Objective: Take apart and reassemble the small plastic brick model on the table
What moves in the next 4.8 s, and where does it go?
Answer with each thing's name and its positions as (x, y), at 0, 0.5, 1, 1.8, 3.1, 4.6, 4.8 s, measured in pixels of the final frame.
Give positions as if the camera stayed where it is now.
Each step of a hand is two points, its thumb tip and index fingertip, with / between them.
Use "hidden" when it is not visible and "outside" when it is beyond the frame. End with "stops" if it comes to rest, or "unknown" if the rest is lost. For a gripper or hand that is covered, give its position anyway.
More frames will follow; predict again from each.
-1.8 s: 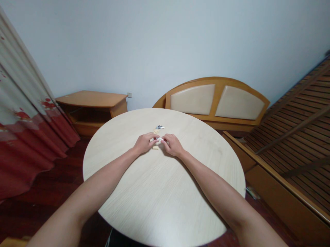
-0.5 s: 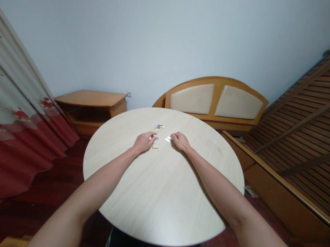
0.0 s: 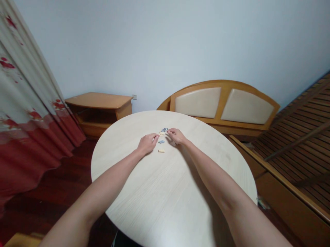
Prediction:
thin tan plastic plate: (163, 133) (163, 132) (165, 142) (165, 142) (165, 142) (160, 149) (160, 151)
left hand: (157, 137)/(159, 137) (157, 137)/(159, 137) (163, 143)/(164, 140) (163, 143)/(163, 141) (163, 142)/(164, 143) (159, 152)/(161, 148) (158, 153)/(160, 149)
right hand: (168, 132)/(166, 133) (166, 134)/(164, 133) (167, 144)/(164, 142) (167, 143)/(165, 141) (166, 142)/(165, 144) (164, 145)/(163, 144) (168, 138)/(165, 136)

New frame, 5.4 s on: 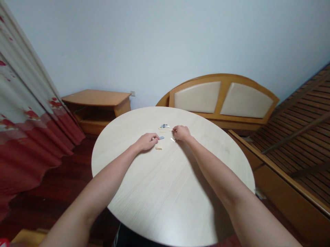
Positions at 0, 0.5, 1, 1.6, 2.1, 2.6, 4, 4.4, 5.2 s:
thin tan plastic plate: (164, 131) (185, 135) (165, 138) (166, 139) (166, 139) (166, 139) (164, 140) (162, 144) (160, 146)
long tan plastic plate: (162, 131) (162, 131) (162, 131) (162, 131) (162, 131) (162, 131) (162, 131) (162, 131) (169, 131)
right hand: (175, 132)/(173, 132) (188, 136)/(187, 135) (166, 140)/(164, 140) (167, 139)/(166, 141) (167, 139)/(166, 141) (167, 141)/(165, 138) (166, 141)/(166, 142) (166, 146)/(163, 147) (171, 133)/(170, 134)

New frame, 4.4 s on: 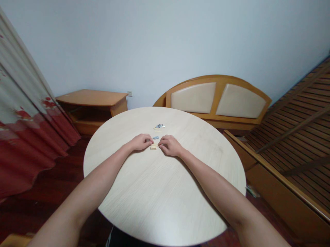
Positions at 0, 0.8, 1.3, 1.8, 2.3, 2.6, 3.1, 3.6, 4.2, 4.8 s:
long tan plastic plate: (158, 131) (164, 131) (176, 135) (160, 138) (160, 138) (160, 138) (159, 138) (159, 139) (159, 139) (155, 143)
left hand: (152, 143)/(153, 144) (153, 141)/(154, 146) (153, 137)/(153, 141) (157, 139)/(157, 140) (157, 139)/(157, 139) (157, 140)/(158, 139) (157, 140)/(158, 139) (158, 141)/(159, 140) (157, 141)/(158, 140) (151, 143)/(152, 143)
right hand: (160, 146)/(158, 147) (166, 133)/(165, 134) (180, 138)/(176, 135) (162, 140)/(159, 139) (162, 139)/(162, 140) (162, 139)/(161, 141) (161, 140)/(161, 141) (161, 140)/(161, 141) (160, 140)/(160, 141) (159, 145)/(158, 145)

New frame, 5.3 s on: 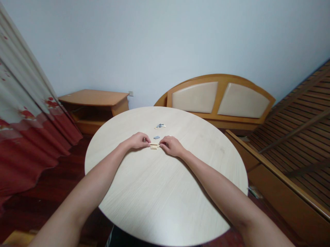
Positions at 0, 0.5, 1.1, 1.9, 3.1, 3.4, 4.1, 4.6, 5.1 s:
white plastic brick: (163, 126) (163, 126) (163, 126) (169, 127) (160, 139) (160, 139) (160, 138) (161, 139) (168, 136)
left hand: (151, 145)/(150, 145) (150, 146)/(150, 146) (150, 147)/(150, 145) (150, 140)/(151, 142) (159, 140)/(158, 140) (159, 139)/(158, 139) (159, 139)/(158, 140) (156, 138)/(157, 141) (156, 138)/(157, 140)
right hand: (160, 145)/(159, 146) (161, 145)/(159, 146) (162, 143)/(160, 144) (170, 129)/(170, 131) (161, 141)/(158, 139) (161, 140)/(159, 139) (161, 139)/(160, 141) (162, 141)/(158, 139) (168, 138)/(167, 137)

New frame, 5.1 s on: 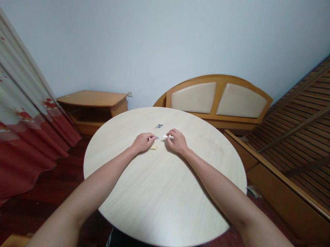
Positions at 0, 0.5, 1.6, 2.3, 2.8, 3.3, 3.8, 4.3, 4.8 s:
white plastic brick: (167, 137) (169, 136) (172, 136) stops
small dark gray brick: (161, 126) (161, 126) (161, 126) (162, 125) (184, 130) (162, 136) (158, 138) stops
right hand: (167, 138)/(166, 137) (171, 138)/(170, 137) (171, 138)/(171, 135) (162, 127)/(161, 125) (187, 133)/(184, 131) (163, 135)/(162, 135) (160, 139)/(157, 139) stops

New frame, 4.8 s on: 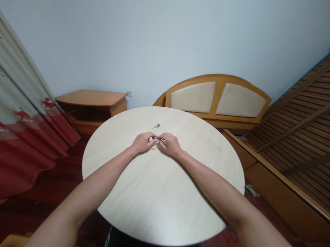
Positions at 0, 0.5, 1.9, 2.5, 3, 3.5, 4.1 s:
small dark gray brick: (157, 138) (157, 138) (157, 139) (170, 134) (174, 145) stops
left hand: (156, 140)/(157, 139) (157, 140)/(157, 139) (156, 140)/(157, 139) (156, 140)/(157, 137) (154, 138)/(155, 136) (151, 136)/(153, 135) (151, 135)/(153, 135)
right hand: (160, 140)/(157, 140) (159, 140)/(158, 140) (159, 140)/(158, 141) (173, 135)/(171, 136) (177, 145)/(175, 147) (164, 131)/(160, 127) (163, 129)/(160, 125)

